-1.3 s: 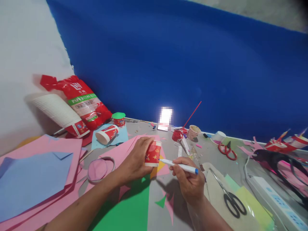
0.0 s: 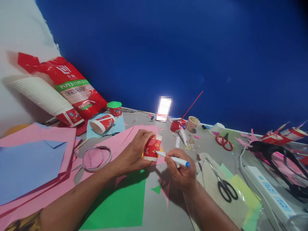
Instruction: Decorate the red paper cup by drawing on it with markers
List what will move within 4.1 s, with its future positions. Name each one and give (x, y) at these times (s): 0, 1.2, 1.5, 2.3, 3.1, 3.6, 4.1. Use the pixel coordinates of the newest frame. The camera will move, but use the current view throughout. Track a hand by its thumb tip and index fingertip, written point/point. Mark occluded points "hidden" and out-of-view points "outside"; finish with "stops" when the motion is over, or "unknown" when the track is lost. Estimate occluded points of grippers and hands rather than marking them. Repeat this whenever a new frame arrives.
right hand: (168, 156)/(165, 159) (167, 159)/(164, 164) (169, 158)/(165, 162) (171, 156)/(168, 160) (175, 155)/(172, 160) (175, 158)/(172, 164) (168, 161)/(165, 165)

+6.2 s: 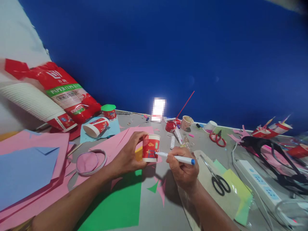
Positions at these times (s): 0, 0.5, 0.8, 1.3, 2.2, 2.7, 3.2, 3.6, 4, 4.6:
white marker with blue end: (176, 158) (172, 158) (170, 159) (174, 157) (168, 160) (168, 159) (188, 146) (177, 142) (177, 144) (177, 157)
left hand: (153, 160)/(149, 136) (151, 160)/(150, 136) (153, 159)/(151, 136) (152, 159)/(150, 136) (144, 161)/(153, 139) (146, 161)/(153, 139) (151, 161)/(150, 135) (150, 164)/(152, 138) (152, 165)/(153, 139) (154, 162)/(149, 137)
right hand: (171, 154)/(168, 160) (168, 154)/(165, 158) (166, 155)/(164, 161) (169, 154)/(167, 160) (164, 156)/(161, 162) (164, 156)/(161, 163) (182, 143)/(178, 140) (172, 144)/(171, 137) (171, 144)/(170, 139) (169, 155)/(167, 158)

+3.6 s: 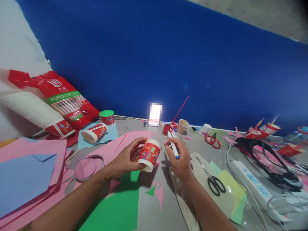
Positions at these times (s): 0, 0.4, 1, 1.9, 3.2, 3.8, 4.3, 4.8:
white marker with blue end: (173, 145) (173, 146) (173, 159) (168, 160) (170, 161) (164, 163) (162, 164) (166, 163)
right hand: (168, 147)/(167, 140) (168, 147)/(166, 142) (165, 158)/(163, 160) (163, 158)/(160, 164) (164, 158)/(162, 164) (159, 160)/(156, 167) (156, 161)/(154, 167) (161, 159)/(159, 167)

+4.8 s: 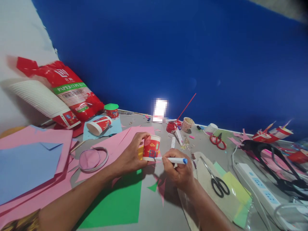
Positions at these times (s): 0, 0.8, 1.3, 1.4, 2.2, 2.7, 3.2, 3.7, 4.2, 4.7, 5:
red paper cup: (152, 148) (152, 149) (152, 149) (152, 149) (152, 149) (154, 156) (160, 152) (152, 148) (152, 148) (151, 150) (151, 151)
white marker with blue end: (171, 160) (175, 157) (173, 157) (174, 157) (171, 159) (175, 144) (177, 142) (180, 153) (174, 158) (168, 161) (167, 160)
left hand: (154, 160)/(151, 136) (157, 161)/(152, 137) (156, 160)/(153, 138) (156, 160)/(153, 138) (155, 160)/(152, 138) (147, 166)/(160, 142) (158, 169)/(159, 138) (150, 158)/(153, 135) (154, 157)/(153, 135) (150, 159)/(154, 138) (149, 160)/(155, 139)
right hand: (166, 156)/(164, 164) (170, 153)/(167, 159) (168, 154)/(165, 159) (169, 154)/(166, 159) (167, 155)/(164, 160) (170, 145)/(168, 140) (171, 143)/(173, 140) (174, 150)/(171, 150) (167, 155)/(165, 160) (161, 158)/(159, 162) (160, 157)/(158, 161)

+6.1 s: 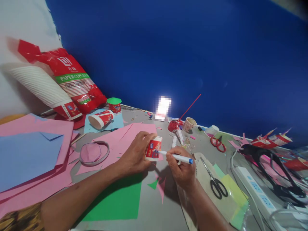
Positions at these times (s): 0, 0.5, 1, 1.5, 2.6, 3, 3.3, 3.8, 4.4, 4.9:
red paper cup: (154, 148) (153, 148) (154, 148) (155, 147) (150, 151) (150, 150) (163, 141) (157, 145) (152, 142) (152, 147)
white marker with blue end: (176, 157) (173, 159) (173, 158) (179, 157) (177, 150) (177, 154) (185, 151) (177, 155) (185, 156) (172, 159)
left hand: (152, 157)/(158, 137) (150, 158)/(158, 135) (148, 157)/(157, 135) (156, 156)/(158, 134) (146, 141)/(162, 143) (148, 138)/(162, 143) (149, 137)/(151, 133) (158, 156)/(153, 129) (155, 151)/(149, 130) (153, 157)/(154, 133)
right hand: (169, 152)/(166, 158) (166, 155)/(164, 161) (167, 154)/(165, 160) (172, 153)/(169, 159) (169, 150)/(170, 145) (168, 154)/(169, 148) (178, 146)/(177, 143) (172, 148)/(170, 147) (177, 151)/(171, 147) (166, 156)/(164, 161)

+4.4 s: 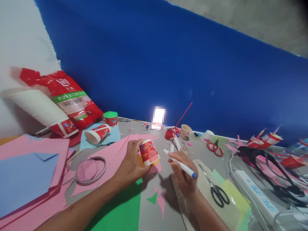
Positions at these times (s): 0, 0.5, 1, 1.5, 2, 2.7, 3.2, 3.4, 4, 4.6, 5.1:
red paper cup: (149, 153) (149, 158) (150, 160) (151, 161) (151, 161) (152, 160) (153, 159) stops
white marker with blue end: (180, 164) (169, 168) (169, 167) (170, 168) (169, 168) (172, 166) (176, 162) (177, 163) (179, 161) stops
left hand: (152, 163)/(146, 141) (151, 169)/(151, 144) (151, 172)/(154, 146) (151, 173)/(154, 148) (151, 172)/(155, 148) (149, 169)/(154, 148) (150, 169)/(154, 147) (149, 169)/(154, 148) (150, 169)/(154, 147) (150, 170)/(155, 147) (148, 170)/(154, 147)
right hand: (173, 160)/(167, 157) (163, 166)/(162, 172) (162, 165)/(161, 170) (162, 165)/(161, 172) (163, 165)/(162, 171) (166, 162)/(164, 168) (169, 159)/(167, 164) (171, 158)/(169, 164) (173, 158)/(171, 163) (174, 158)/(173, 165) (175, 159)/(174, 166)

